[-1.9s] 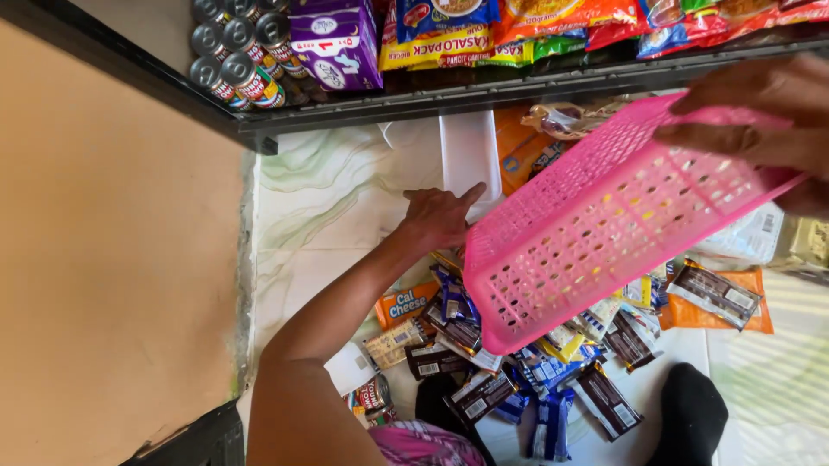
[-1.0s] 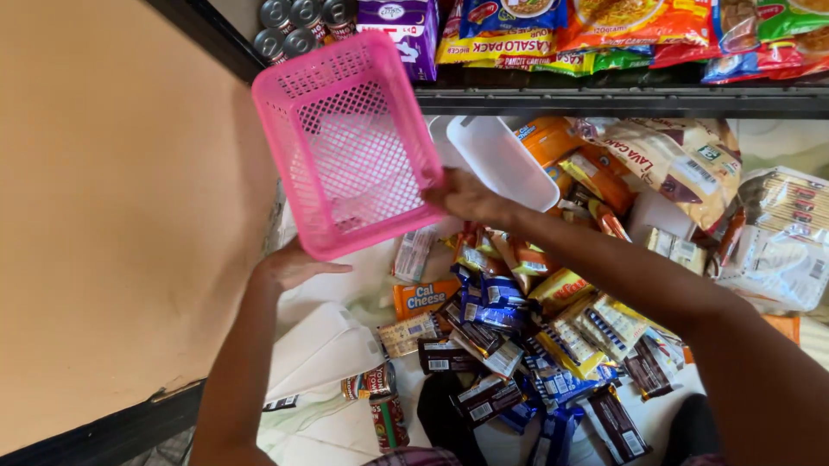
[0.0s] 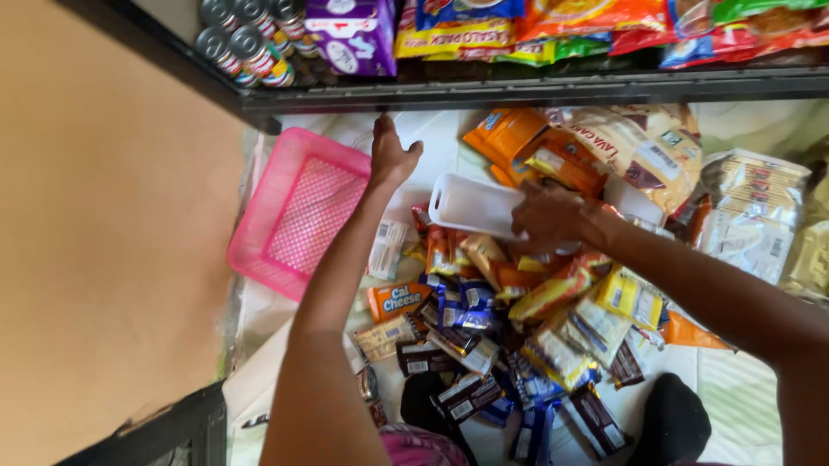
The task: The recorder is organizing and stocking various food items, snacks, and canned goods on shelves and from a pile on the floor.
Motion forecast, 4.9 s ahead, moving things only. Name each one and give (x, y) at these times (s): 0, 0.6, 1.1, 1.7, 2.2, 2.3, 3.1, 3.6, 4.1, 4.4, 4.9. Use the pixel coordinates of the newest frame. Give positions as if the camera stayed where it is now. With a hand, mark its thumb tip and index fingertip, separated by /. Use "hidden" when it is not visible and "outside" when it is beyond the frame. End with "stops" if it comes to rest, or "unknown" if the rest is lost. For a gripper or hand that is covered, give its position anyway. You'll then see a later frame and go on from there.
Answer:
white plastic bin with handle slot: (490, 210) (521, 173) (506, 175) (407, 159) (387, 169) stops
red-labelled sardine can: (367, 384) (367, 384) (367, 384) (367, 384) (367, 384) (367, 384) (367, 384) (367, 384) (312, 394) (386, 394) (469, 335)
can with green stripe: (377, 414) (377, 414) (377, 414) (377, 414) (377, 414) (377, 414) (377, 414) (377, 414) (331, 409) (401, 401) (446, 342)
orange snack pack: (505, 135) (505, 135) (505, 135) (505, 135) (538, 105) (545, 109) (597, 170) (628, 117) stops
beige lava cake bag: (637, 149) (637, 149) (637, 149) (637, 149) (654, 124) (670, 123) (750, 142) stops
left hand: (418, 142)/(387, 115) (407, 173)/(401, 172) (434, 216)/(433, 179) (414, 228)/(410, 228) (509, 153)/(518, 112) (515, 161)/(519, 114) (490, 179)/(496, 121) (299, 310)/(251, 258) (345, 405)/(282, 411) (403, 407)/(349, 402) (490, 359)/(433, 314)
right hand: (520, 260)/(523, 247) (540, 228)/(523, 212) (535, 260)/(525, 222) (481, 204)/(478, 184) (523, 163)/(520, 113) (535, 165)/(533, 113) (576, 154)/(582, 103) (305, 279)/(268, 248) (350, 368)/(312, 338) (414, 389)/(383, 363) (492, 362)/(417, 338)

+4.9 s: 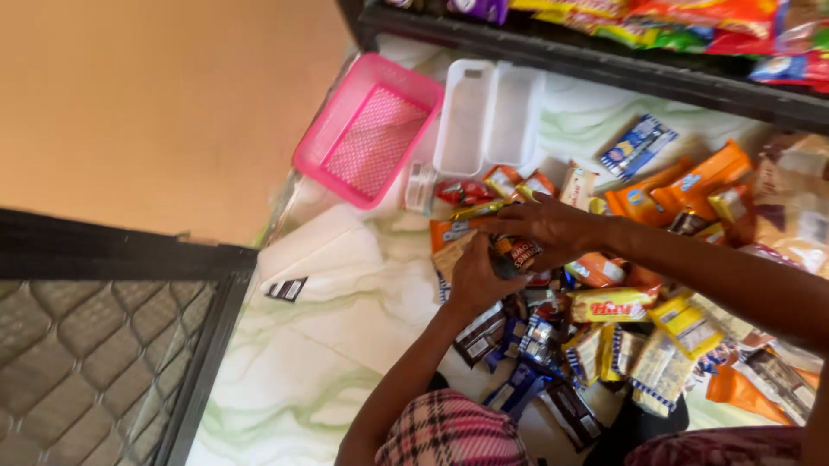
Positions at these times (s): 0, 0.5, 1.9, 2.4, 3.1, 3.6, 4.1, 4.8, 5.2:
red-labelled sardine can: (514, 251) (549, 208) outside outside outside outside outside outside outside
can with green stripe: (468, 277) (519, 238) stops
left hand: (526, 276)/(487, 226) (543, 201)/(550, 195) outside outside outside outside outside outside outside
right hand: (531, 272)/(476, 225) (546, 207)/(538, 180) outside outside outside outside outside outside outside

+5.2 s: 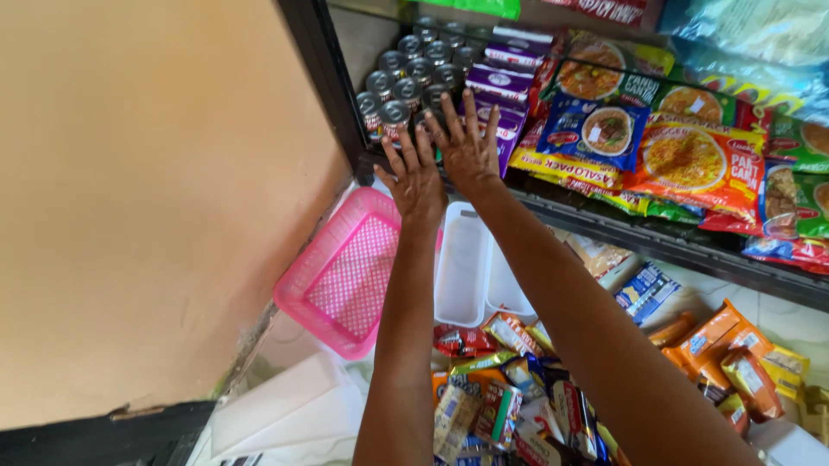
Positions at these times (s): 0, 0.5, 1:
left hand: (429, 169)/(419, 128) (415, 210)/(408, 164) (435, 356)/(441, 343)
right hand: (441, 145)/(426, 113) (439, 190)/(421, 159) (461, 338)/(453, 322)

